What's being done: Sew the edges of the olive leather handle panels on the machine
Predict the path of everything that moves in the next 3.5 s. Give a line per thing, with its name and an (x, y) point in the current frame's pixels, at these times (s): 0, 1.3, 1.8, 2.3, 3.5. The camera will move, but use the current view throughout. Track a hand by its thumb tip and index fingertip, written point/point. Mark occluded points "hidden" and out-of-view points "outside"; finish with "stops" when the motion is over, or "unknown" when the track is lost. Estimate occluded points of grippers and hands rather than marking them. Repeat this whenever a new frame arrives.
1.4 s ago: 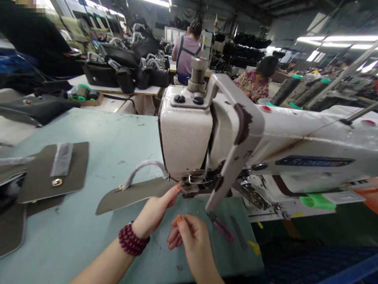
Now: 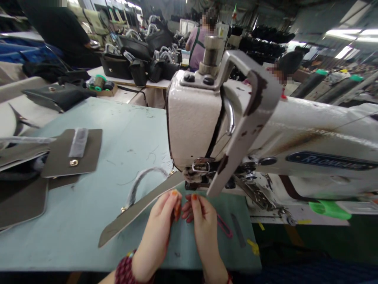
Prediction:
olive leather panel with wrapped handle: (142, 207) (164, 239) (167, 229) (169, 225) (148, 234)
right hand: (194, 194)/(185, 201) (183, 186)/(184, 202) (185, 195)/(190, 212) (184, 240)/(190, 260) (167, 239)/(168, 246)

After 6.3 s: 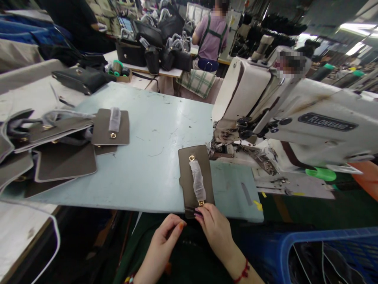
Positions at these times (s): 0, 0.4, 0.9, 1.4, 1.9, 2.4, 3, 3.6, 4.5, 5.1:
pink thread snips: (196, 211) (193, 207) (193, 205) (197, 212) (196, 210) (205, 213) (216, 213) (208, 223) (205, 220) (228, 206)
left hand: (182, 223)/(186, 227) (184, 221)/(187, 225) (183, 219)/(186, 227) (176, 216)/(180, 221) (183, 221)/(187, 227) (173, 231)/(166, 248) (186, 203)/(191, 205) (186, 204)/(195, 226) (188, 204)/(198, 234) (185, 203)/(195, 236)
right hand: (200, 215)/(198, 210) (198, 209)/(197, 204) (198, 207)/(196, 201) (202, 213)/(199, 207) (201, 211)/(197, 206) (209, 213)/(204, 208) (216, 210)/(209, 204) (206, 225)/(204, 218) (201, 223)/(199, 218) (225, 207)/(223, 203)

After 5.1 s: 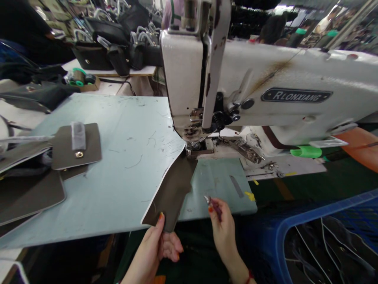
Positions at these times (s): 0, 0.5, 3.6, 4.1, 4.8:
olive leather panel with wrapped handle: (171, 189) (165, 188) (159, 128) stops
olive leather panel with wrapped handle: (77, 145) (77, 145) (153, 182) (166, 147) (166, 142)
pink thread snips: (213, 206) (224, 181) stops
left hand: (166, 214)/(179, 248) (150, 216)/(152, 207) (146, 186)/(140, 172) (166, 140)/(166, 137) (167, 137)/(169, 137)
right hand: (212, 207)/(210, 203) (197, 183)/(192, 180) (192, 184)/(192, 199) (188, 153)/(186, 169) (188, 150)/(182, 164)

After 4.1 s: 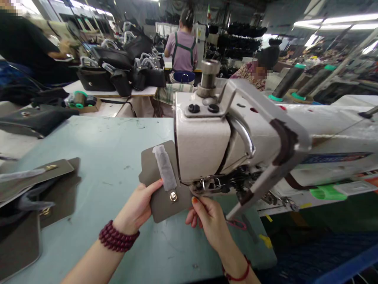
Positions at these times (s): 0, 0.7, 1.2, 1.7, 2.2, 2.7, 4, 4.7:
olive leather panel with wrapped handle: (167, 181) (167, 177) (166, 182) (164, 183) (163, 185) (162, 177) (165, 217) (168, 215)
pink thread snips: (236, 223) (236, 223) (236, 223) (236, 223) (236, 223) (236, 223) hidden (231, 217)
left hand: (168, 180)/(168, 174) (170, 178)/(172, 175) (176, 195)/(171, 203) (175, 192)/(168, 204) (175, 189)/(171, 196) (173, 191)/(166, 204) (203, 238)/(209, 264) (173, 160)/(178, 163)
right hand: (193, 197)/(191, 216) (194, 194)/(187, 210) (194, 196)/(185, 208) (193, 192)/(182, 207) (189, 192)/(177, 209) (188, 191)/(177, 208) (215, 206)/(210, 213) (232, 223)/(229, 214)

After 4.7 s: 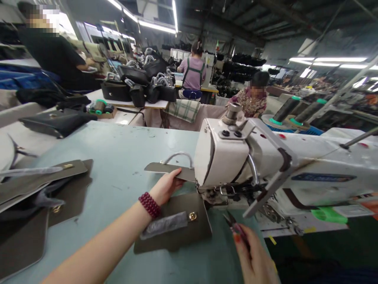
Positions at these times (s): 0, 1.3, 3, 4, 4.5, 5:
olive leather panel with wrapped handle: (174, 223) (172, 221) (164, 212) (160, 212) (157, 201) (163, 193)
pink thread snips: (236, 230) (218, 243) (218, 243) hidden hidden hidden
left hand: (183, 170)/(186, 173) (171, 256)/(175, 231) (188, 211)/(187, 199) (189, 210)/(188, 200) unknown
right hand: (237, 236)/(234, 227) (231, 228)/(223, 223) (209, 218)/(197, 225) (203, 216)/(194, 232) (203, 205)/(195, 219) (200, 201)/(193, 216)

